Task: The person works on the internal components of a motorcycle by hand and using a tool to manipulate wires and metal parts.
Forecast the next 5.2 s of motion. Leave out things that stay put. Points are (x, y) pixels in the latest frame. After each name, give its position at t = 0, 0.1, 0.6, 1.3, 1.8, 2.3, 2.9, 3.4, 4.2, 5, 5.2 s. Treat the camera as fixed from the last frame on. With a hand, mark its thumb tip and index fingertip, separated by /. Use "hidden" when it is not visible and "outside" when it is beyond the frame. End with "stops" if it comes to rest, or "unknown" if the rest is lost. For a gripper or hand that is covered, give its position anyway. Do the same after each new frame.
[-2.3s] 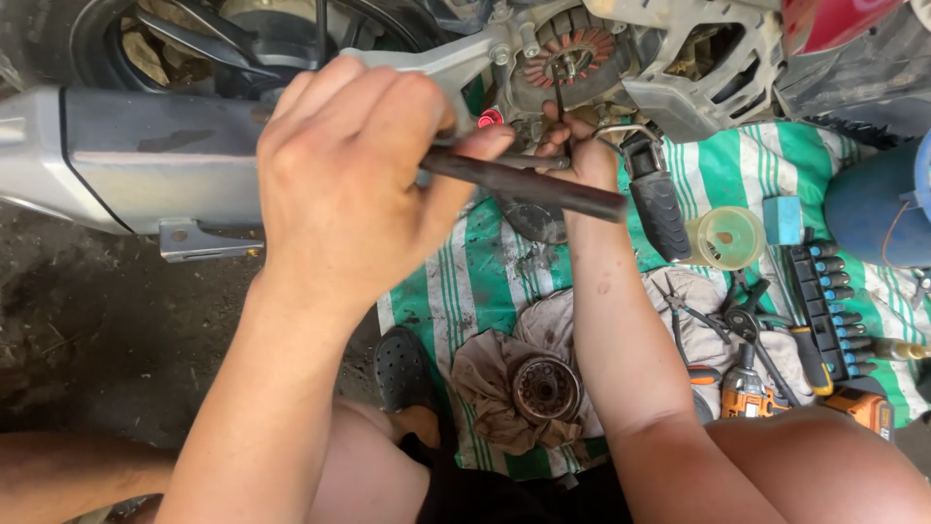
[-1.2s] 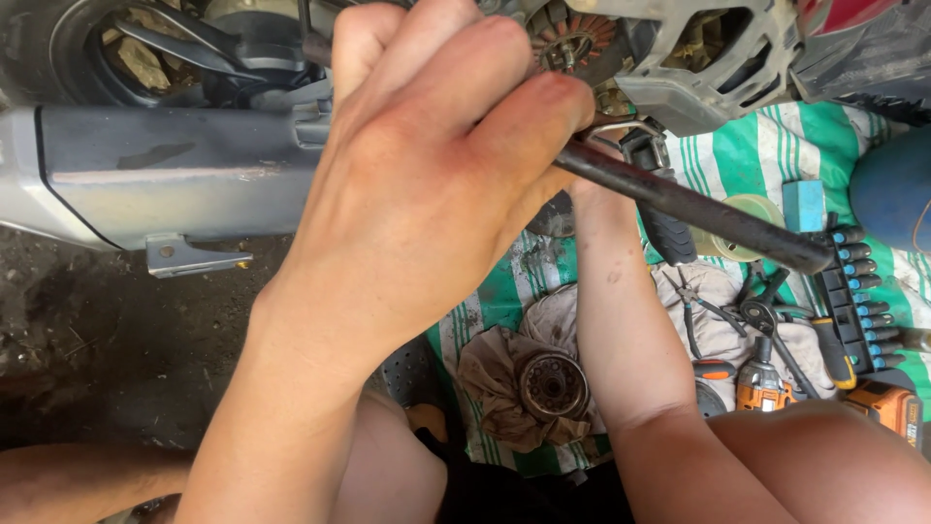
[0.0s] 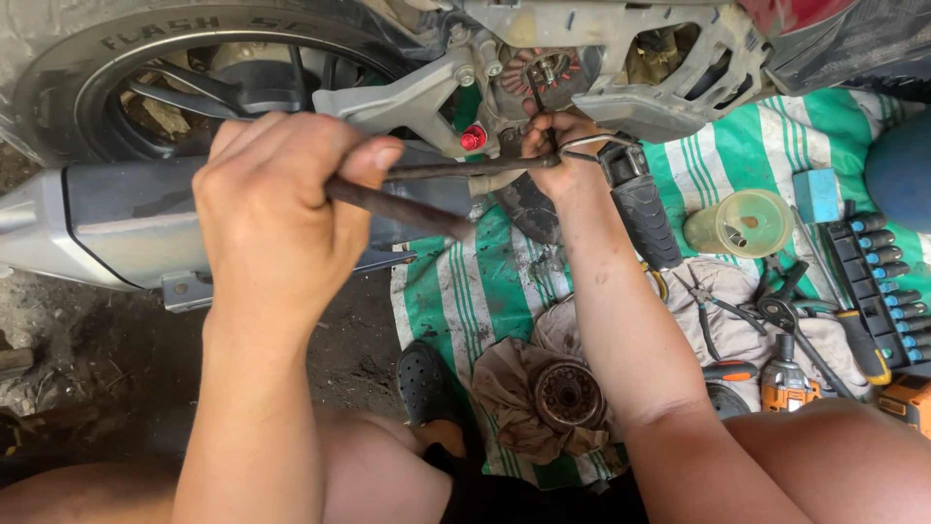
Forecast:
T-handle socket wrench: (415, 172) (401, 172) (399, 180) (396, 191) (391, 177) (381, 181) (380, 191) (382, 208) (389, 223) (399, 206) (402, 228)
left hand: (387, 136)/(348, 179) (354, 132)/(321, 185) (309, 148)/(283, 217) (350, 185)/(368, 151) (276, 127)/(305, 160) (293, 155)/(214, 74) (283, 179)/(283, 104) (283, 212)/(280, 146) (290, 233)/(288, 184) (378, 228)/(336, 169) (378, 244)/(349, 187)

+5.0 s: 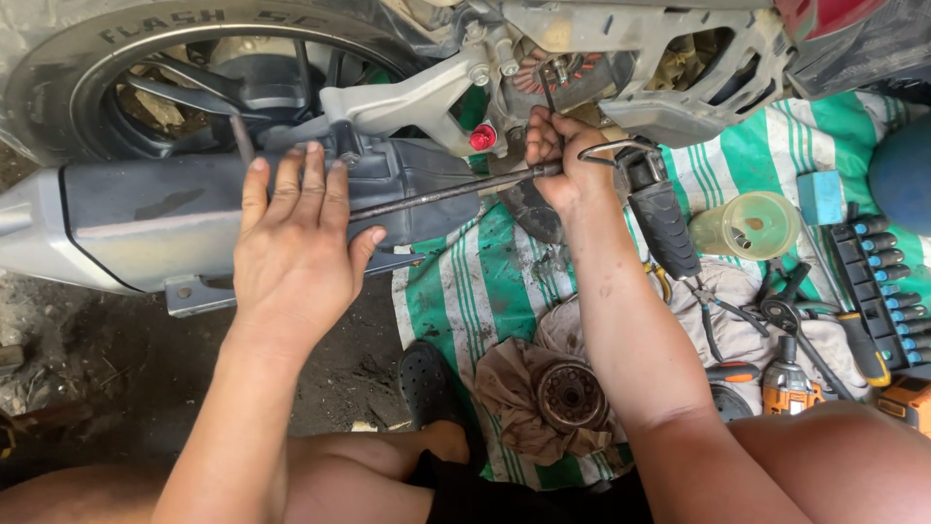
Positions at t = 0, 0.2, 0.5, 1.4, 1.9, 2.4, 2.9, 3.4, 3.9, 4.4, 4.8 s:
T-handle socket wrench: (400, 204) (402, 227) (423, 216) (336, 170) (343, 159) (361, 153) (313, 179) (357, 152) (359, 123) (372, 144) (384, 148)
black L-shaped hex key: (551, 109) (543, 101) (542, 92) (565, 71) (561, 73) (555, 70) (555, 67) (559, 67) (562, 67) (560, 64) (561, 71)
left hand: (378, 227)/(336, 166) (377, 242)/(349, 185) (415, 239)/(392, 180) (430, 164)/(433, 167) (454, 162)/(457, 171) (473, 149)/(486, 159) (405, 152)/(424, 154) (311, 129)/(232, 28) (278, 84)/(254, 35) (301, 136)/(274, 36) (387, 173)/(340, 166)
right hand: (552, 119)/(535, 112) (550, 117)/(530, 107) (543, 106)/(530, 100) (573, 81)/(548, 75) (564, 78)/(543, 69) (582, 73)/(552, 65) (572, 74)/(544, 62) (578, 79)/(547, 65) (565, 69)/(547, 62) stops

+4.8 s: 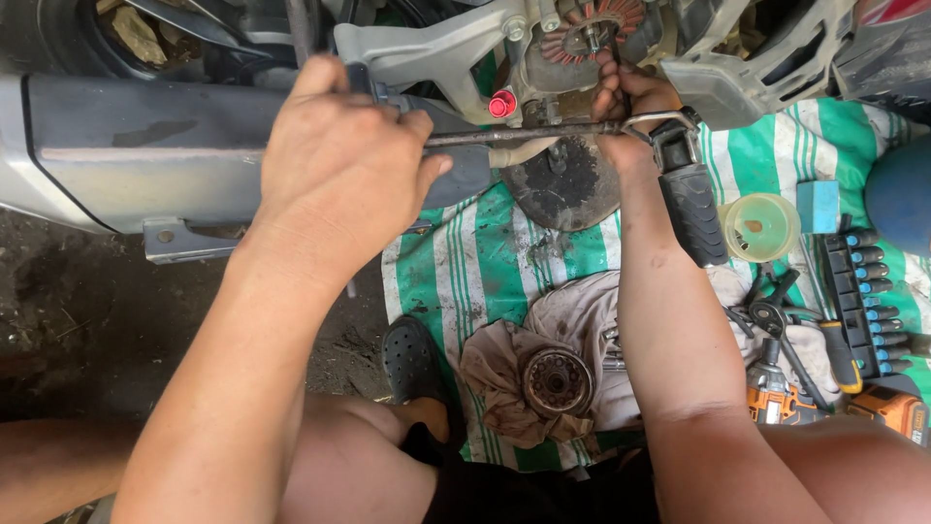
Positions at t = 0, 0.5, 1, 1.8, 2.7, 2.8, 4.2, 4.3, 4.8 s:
T-handle socket wrench: (448, 138) (457, 154) (462, 173) (458, 200) (498, 292) (511, 288) (551, 314) stops
black L-shaped hex key: (618, 70) (621, 73) (626, 79) (631, 87) hidden hidden (591, 183) (591, 179) (586, 163)
left hand: (449, 167)/(396, 153) (465, 182)/(433, 158) (450, 188)/(438, 175) (438, 222)/(422, 216) (478, 305)/(472, 307) (495, 301)/(488, 302) (585, 114)/(609, 117) (590, 106)/(610, 110) (583, 96)/(604, 102)
right hand: (625, 68)/(604, 55) (627, 73)/(608, 60) (632, 77)/(615, 60) (639, 82)/(608, 75) (651, 277)/(647, 265) (648, 295)/(643, 286) (602, 197)/(593, 171) (602, 189)/(587, 177) (596, 182)/(588, 152)

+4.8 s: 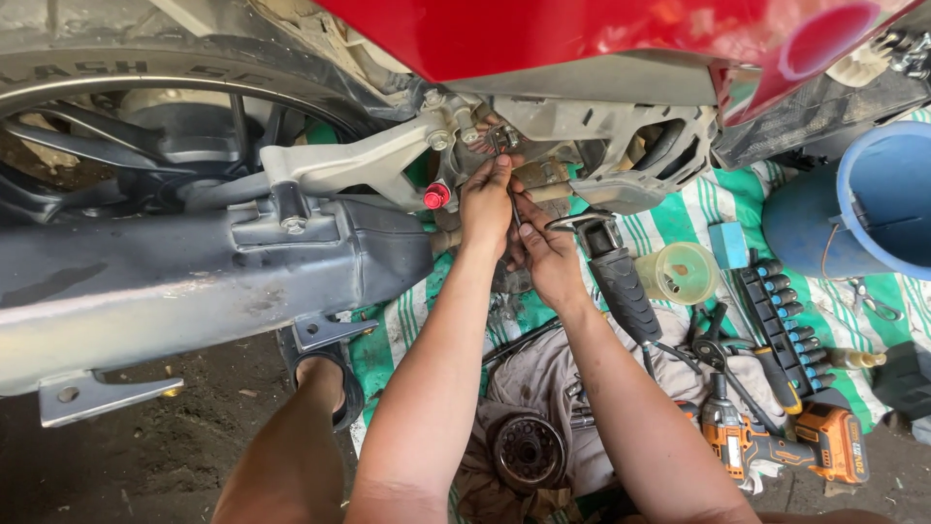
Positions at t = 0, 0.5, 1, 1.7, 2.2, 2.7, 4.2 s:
black L-shaped hex key: (515, 213) (515, 212) (522, 202) (514, 192) (513, 187) (514, 188) (522, 202)
left hand: (503, 157)/(522, 160) (501, 153)/(516, 157) (525, 160)/(515, 167) (507, 163)/(509, 163) stops
right hand: (526, 228)/(515, 203) (524, 223)/(516, 192) (522, 217)/(524, 193) (524, 215)/(531, 208) (523, 207)/(520, 214) (546, 211)/(512, 209) (532, 199)/(518, 194)

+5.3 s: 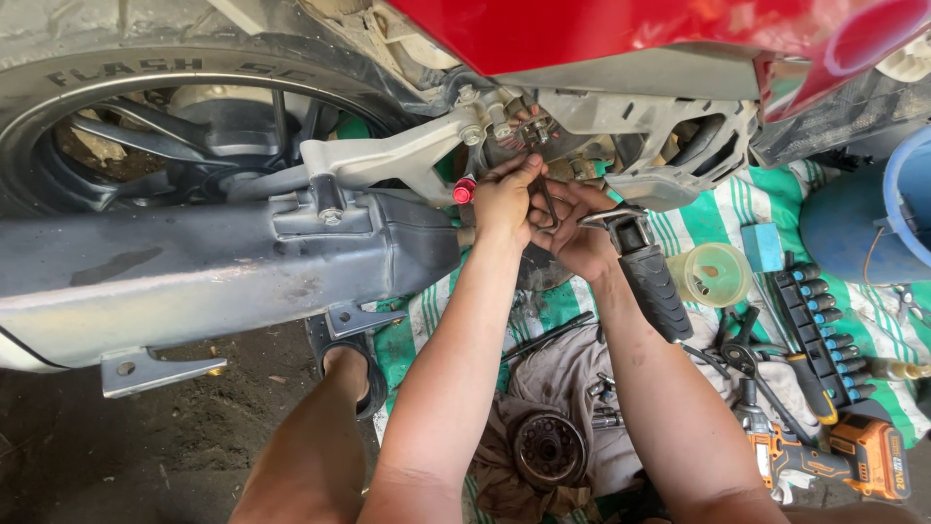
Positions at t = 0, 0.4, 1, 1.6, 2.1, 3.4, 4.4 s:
right hand: (564, 189)/(546, 185) (555, 196)/(545, 185) (555, 193)/(542, 184) (559, 187)/(538, 185) (544, 187)/(539, 186) (544, 193)/(534, 192) (538, 198)/(526, 195)

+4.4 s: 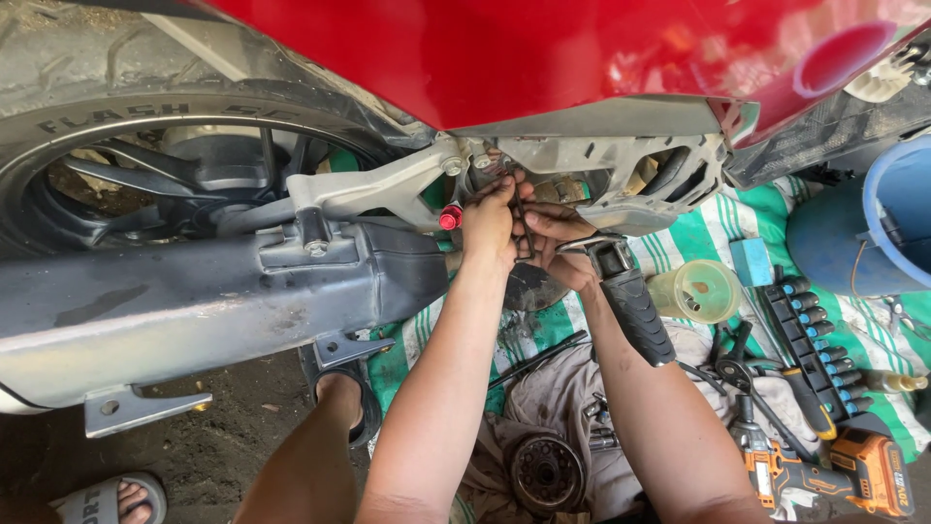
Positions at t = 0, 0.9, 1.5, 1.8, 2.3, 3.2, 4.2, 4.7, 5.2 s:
black L-shaped hex key: (521, 215) (538, 212) (532, 212) (540, 211) (553, 208) (540, 207) (540, 209) (545, 216) (542, 218)
left hand: (512, 174)/(520, 175) (535, 186)/(533, 184) (535, 172)/(533, 179) (545, 173)/(541, 181) (550, 169)/(548, 177) (542, 174)/(542, 188) (546, 180)/(538, 189) (537, 183)/(546, 184) (549, 185)/(545, 192)
right hand: (525, 216)/(513, 214) (538, 211)/(532, 211) (535, 210)/(529, 204) (538, 200)/(540, 200) (576, 211)/(568, 213) (572, 224)/(545, 217) (538, 221)/(541, 224) (578, 240)/(549, 237) (534, 239)/(539, 223)

